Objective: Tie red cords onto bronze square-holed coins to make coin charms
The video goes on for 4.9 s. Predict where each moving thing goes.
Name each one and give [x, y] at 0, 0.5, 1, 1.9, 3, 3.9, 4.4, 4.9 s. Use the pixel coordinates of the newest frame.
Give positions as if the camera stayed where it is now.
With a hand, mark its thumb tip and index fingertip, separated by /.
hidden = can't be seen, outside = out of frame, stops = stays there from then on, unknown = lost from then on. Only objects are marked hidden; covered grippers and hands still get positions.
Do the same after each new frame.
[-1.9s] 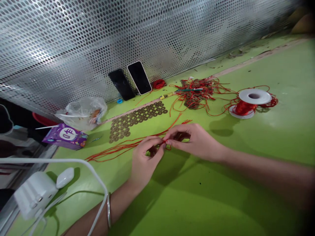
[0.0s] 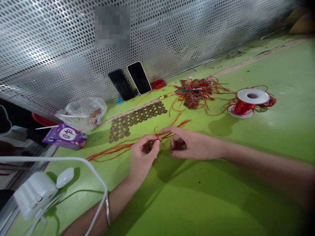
red cord and bronze coin charm: [157, 139] [167, 147] [166, 145] [157, 136] [164, 142] stops
left hand: [160, 141]/[160, 142] [169, 150]/[171, 153] [168, 148]/[167, 150] [157, 137]/[158, 137] [166, 145]/[165, 145] [166, 141]/[165, 142] [166, 143]/[165, 143] [166, 143]/[164, 146]
right hand: [172, 154]/[159, 137] [164, 142]/[169, 145] [167, 139]/[168, 139] [171, 149]/[169, 144] [170, 144]/[170, 146] [167, 139]/[170, 142] [166, 141]/[169, 143] [165, 146]/[168, 147]

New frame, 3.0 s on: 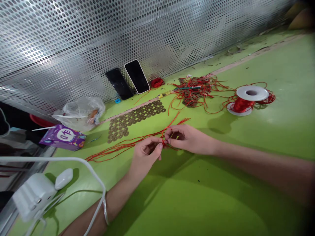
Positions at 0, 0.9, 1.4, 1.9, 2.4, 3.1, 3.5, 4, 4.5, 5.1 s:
red cord and bronze coin charm: [162, 141] [163, 140] [163, 139] [162, 140] [162, 139] [162, 144] [162, 141] [162, 140] [155, 136] [154, 136]
left hand: [165, 144]/[164, 144] [165, 140]/[163, 141] [165, 142]/[163, 142] [165, 142]/[163, 145] [165, 141]/[163, 145] [163, 146]/[165, 146] [161, 145]/[163, 143] [166, 142]/[165, 149] [155, 137]/[158, 139] [155, 136]/[156, 137]
right hand: [168, 143]/[169, 145] [165, 138]/[168, 141] [165, 140]/[168, 142] [164, 145]/[167, 146] [164, 142]/[165, 144] [160, 151]/[165, 151] [164, 141]/[164, 145] [164, 140]/[166, 144] [164, 151]/[163, 151] [164, 156]/[159, 157]

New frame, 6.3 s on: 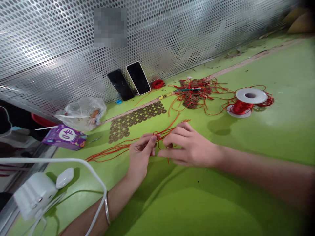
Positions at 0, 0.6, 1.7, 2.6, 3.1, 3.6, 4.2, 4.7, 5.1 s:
red cord and bronze coin charm: [156, 137] [157, 139] [161, 141] [165, 142] [168, 146] [158, 139] stops
left hand: [157, 137]/[159, 140] [158, 139]/[160, 144] [162, 144]/[165, 141] [166, 145]/[169, 144] [170, 149]/[171, 150] [160, 140]/[160, 142] [157, 139]/[158, 138] [160, 141]/[160, 138] [158, 139]/[160, 140]
right hand: [168, 151]/[159, 153] [164, 146]/[163, 147] [167, 145]/[169, 150] [168, 133]/[169, 133] [168, 131]/[170, 130] [164, 146]/[166, 149] [176, 153]/[177, 155] [178, 155]/[179, 155] [177, 156]/[178, 157]

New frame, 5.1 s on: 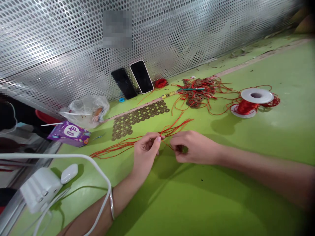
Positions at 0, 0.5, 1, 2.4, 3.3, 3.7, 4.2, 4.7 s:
red cord and bronze coin charm: [159, 138] [160, 138] [159, 138] [169, 139] stops
left hand: [161, 137]/[163, 139] [161, 138]/[163, 140] [161, 136]/[164, 138] [168, 145]/[174, 137] [166, 141]/[166, 139] [166, 145]/[170, 144] [169, 145]/[170, 138] [169, 145]/[170, 141]
right hand: [181, 154]/[181, 155] [181, 155]/[181, 158] [181, 154]/[184, 155] [169, 145]/[172, 143] [168, 142]/[173, 142] [171, 146]/[177, 150] [171, 143]/[177, 147] [168, 146]/[172, 146]

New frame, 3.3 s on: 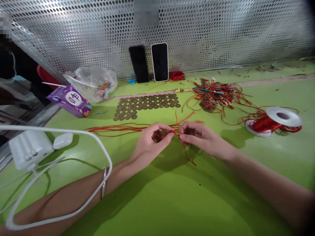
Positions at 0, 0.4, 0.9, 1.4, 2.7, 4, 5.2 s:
left hand: [173, 136]/[173, 133] [172, 139]/[178, 139] [175, 140]/[178, 134] [175, 140]/[178, 136] [177, 138]/[177, 133] [173, 132]/[173, 129] [173, 135]/[173, 134]
right hand: [176, 137]/[180, 138] [177, 141]/[182, 148] [178, 139]/[183, 145] [176, 141]/[179, 142] [176, 139]/[178, 141] [174, 148]/[175, 144] [178, 138]/[183, 143]

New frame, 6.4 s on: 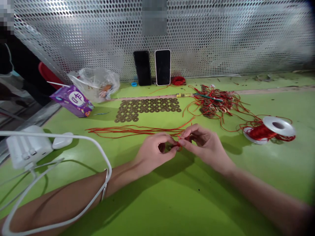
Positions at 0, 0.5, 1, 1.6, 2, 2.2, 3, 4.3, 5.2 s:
red cord and bronze coin charm: [176, 144] [171, 141] [169, 136] [165, 131] [166, 131] [165, 130] [172, 137] [169, 147] [171, 147]
left hand: [178, 148]/[177, 150] [173, 145]/[175, 145] [170, 137]/[171, 137] [167, 130]/[167, 131] [168, 131]/[168, 131] [168, 131]/[168, 131] [173, 141]/[174, 140] [172, 151]/[168, 151] [169, 149]/[169, 148]
right hand: [180, 141]/[185, 138] [182, 136]/[183, 129] [177, 145]/[183, 152] [184, 147]/[191, 152] [184, 148]/[189, 152] [183, 149]/[188, 153] [177, 139]/[177, 142] [172, 147]/[173, 152] [177, 146]/[175, 150]

